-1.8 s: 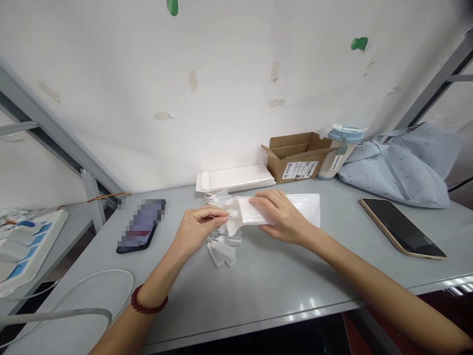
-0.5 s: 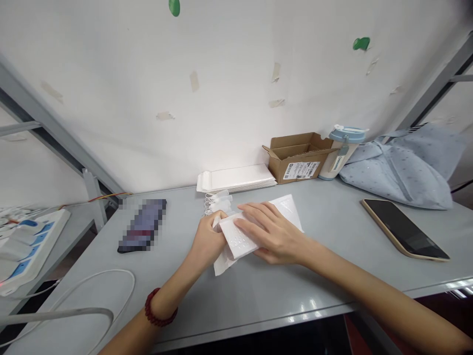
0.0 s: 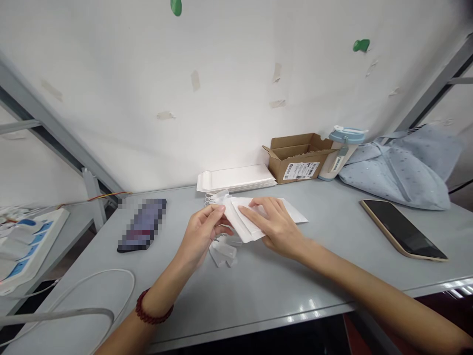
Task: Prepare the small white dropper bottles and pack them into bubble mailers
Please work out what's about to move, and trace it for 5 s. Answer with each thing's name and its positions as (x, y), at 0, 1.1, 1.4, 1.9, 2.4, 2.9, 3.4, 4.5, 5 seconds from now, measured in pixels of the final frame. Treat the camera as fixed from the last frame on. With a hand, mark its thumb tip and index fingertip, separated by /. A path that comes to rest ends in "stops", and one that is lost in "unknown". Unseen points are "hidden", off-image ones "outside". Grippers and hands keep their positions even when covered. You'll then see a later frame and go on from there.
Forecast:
white bubble mailer: (236, 177) (236, 177) (236, 177) (239, 176) (241, 181) (242, 199) (257, 208) (281, 204) (281, 205)
left hand: (225, 205)/(234, 212) (257, 206)/(257, 202) (241, 189)/(244, 186) (235, 184)/(238, 186) (248, 194)/(251, 202) (204, 197)/(207, 191) (235, 214)/(238, 207) (207, 198)/(206, 202) (207, 222)/(207, 223)
right hand: (262, 218)/(243, 208) (272, 213)/(268, 203) (276, 210)/(267, 208) (276, 210)/(267, 206) (275, 195)/(270, 199) (272, 203)/(266, 206) (257, 226)/(248, 207) (266, 210)/(256, 192) (265, 211)/(256, 196)

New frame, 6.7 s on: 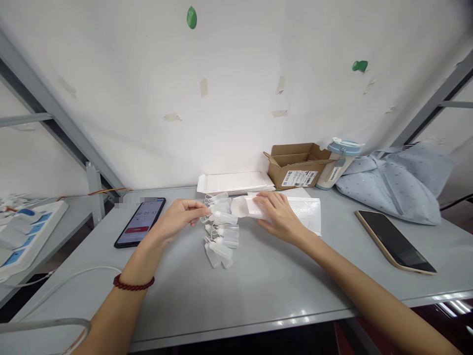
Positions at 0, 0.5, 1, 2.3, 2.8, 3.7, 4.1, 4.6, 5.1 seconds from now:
white bubble mailer: (277, 210) (276, 213) (276, 212) (276, 215) (276, 220) (277, 214) (277, 214) (276, 217) (275, 217)
small white dropper bottle: (225, 218) (236, 211) hidden hidden hidden hidden hidden hidden hidden
small white dropper bottle: (220, 208) (220, 209) (219, 211) (234, 214) hidden hidden hidden hidden hidden
small white dropper bottle: (222, 251) (222, 251) (222, 251) (222, 251) (223, 250) (225, 246) (223, 217) (233, 213) (235, 212)
left hand: (212, 210)/(207, 218) (232, 216)/(233, 220) (207, 215)/(206, 219) (227, 214)/(225, 219) (238, 227)/(243, 236) (211, 237)/(207, 241) (213, 219)/(208, 225) (224, 219)/(222, 223) (228, 214)/(226, 212)
right hand: (262, 216)/(254, 203) (260, 220)/(251, 208) (261, 217)/(253, 206) (260, 221)/(250, 209) (257, 228)/(246, 216) (261, 217)/(253, 207) (261, 219)/(251, 209) (259, 222)/(249, 211) (258, 223)/(248, 211)

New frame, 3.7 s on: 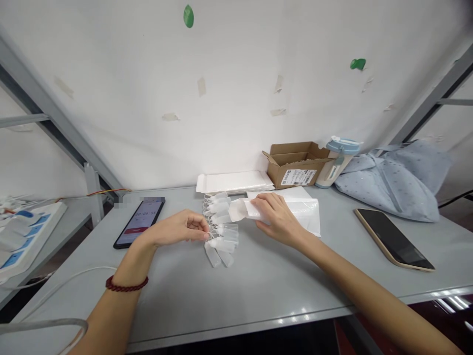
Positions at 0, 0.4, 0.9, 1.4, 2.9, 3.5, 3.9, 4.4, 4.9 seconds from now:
white bubble mailer: (276, 213) (276, 213) (275, 216) (274, 216) (271, 226) (255, 223) (252, 218) (259, 213) (261, 210)
small white dropper bottle: (225, 246) (223, 217) (232, 212) (234, 211) hidden hidden hidden hidden hidden
left hand: (211, 237)/(207, 241) (212, 219)/(207, 224) (223, 219)/(221, 223) (227, 213)/(226, 212) (238, 227)/(228, 230) (235, 220)/(217, 228) (229, 212)/(227, 221) (224, 203)/(230, 218) (232, 219)/(239, 211)
right hand: (260, 217)/(252, 207) (260, 218)/(251, 208) (258, 221)/(249, 210) (258, 222)/(247, 210) (251, 238)/(238, 227) (247, 238)/(235, 220) (259, 221)/(242, 206) (261, 215)/(244, 209) (263, 211)/(252, 211)

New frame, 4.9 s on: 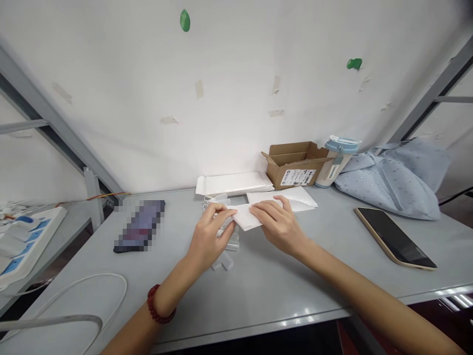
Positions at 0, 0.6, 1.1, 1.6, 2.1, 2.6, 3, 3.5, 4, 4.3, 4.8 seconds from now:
white bubble mailer: (260, 211) (294, 228) (302, 226) (304, 228) stops
white bubble mailer: (234, 182) (234, 182) (234, 182) (234, 182) (234, 182) (234, 182) (234, 183) (240, 189) (236, 190) (236, 191) (254, 198)
left hand: (232, 221)/(239, 213) (259, 232)/(250, 224) (276, 255)/(276, 238) (265, 253)/(268, 254) (265, 229)/(262, 235) (228, 189)/(231, 189) (232, 185)/(232, 190) (244, 203)/(245, 210) (196, 196)/(194, 200) (201, 198)/(200, 200) (218, 197)/(214, 196)
right hand: (263, 212)/(252, 213) (262, 209)/(260, 215) (270, 213)/(271, 220) (265, 215)/(267, 220) (262, 214)/(265, 217) (262, 209)/(265, 212) (261, 209)/(262, 209) (272, 201)/(256, 191) (263, 209)/(254, 202) (261, 211)/(253, 202) (260, 213)/(251, 192)

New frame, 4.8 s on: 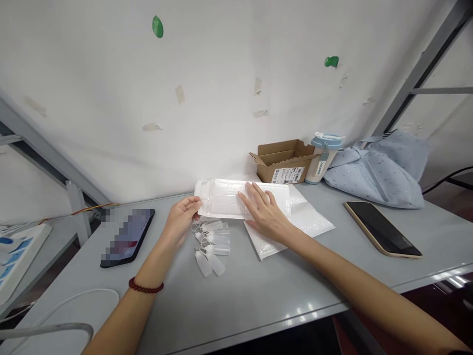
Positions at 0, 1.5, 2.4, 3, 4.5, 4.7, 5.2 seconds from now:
white bubble mailer: (242, 200) (252, 200) (252, 202) stops
small white dropper bottle: hidden (211, 216) (210, 217) (205, 199) hidden hidden hidden
small white dropper bottle: hidden (219, 239) (219, 239) (219, 239) (219, 238) (218, 238) (205, 207)
left hand: (205, 202)/(203, 201) (199, 223)/(200, 225) (196, 222)/(197, 228) (186, 205)/(187, 208) (207, 234)/(190, 246) (206, 232)/(189, 243) (190, 206)/(173, 220)
right hand: (251, 214)/(239, 194) (261, 208)/(252, 194) (260, 210)/(250, 196) stops

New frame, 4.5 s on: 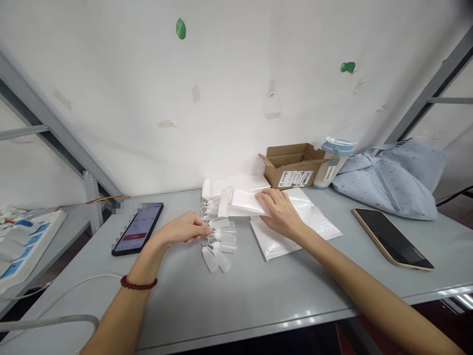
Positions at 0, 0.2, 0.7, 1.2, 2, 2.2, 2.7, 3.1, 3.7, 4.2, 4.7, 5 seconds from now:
white bubble mailer: (259, 204) (259, 204) (259, 205) (256, 208) (257, 204) (258, 202) (257, 203) (258, 202) (256, 208) (255, 212) (254, 216) (253, 210)
small white dropper bottle: (225, 236) (225, 235) (214, 204) (220, 203) hidden hidden hidden hidden hidden hidden hidden hidden
small white dropper bottle: hidden hidden (231, 245) (231, 245) (231, 245) (231, 245) (231, 245) (227, 235) (219, 202) hidden hidden hidden
left hand: (215, 231)/(198, 241) (214, 228)/(197, 238) (200, 202)/(183, 215) (211, 208)/(201, 218) (214, 219)/(210, 226) (214, 239)/(213, 242) (220, 241)/(219, 242) (218, 226)/(214, 231) (213, 207)/(210, 212) (224, 217)/(227, 217) (226, 226)/(236, 226) (213, 205)/(209, 203)
right hand: (265, 212)/(256, 199) (265, 212)/(256, 198) (266, 212)/(256, 199) (262, 214)/(253, 202) (266, 211)/(256, 198) (267, 211)/(257, 196) (267, 211)/(257, 198) (268, 211)/(257, 198) (264, 213)/(254, 202) (259, 217)/(249, 207) (259, 221)/(247, 211) (260, 215)/(251, 204)

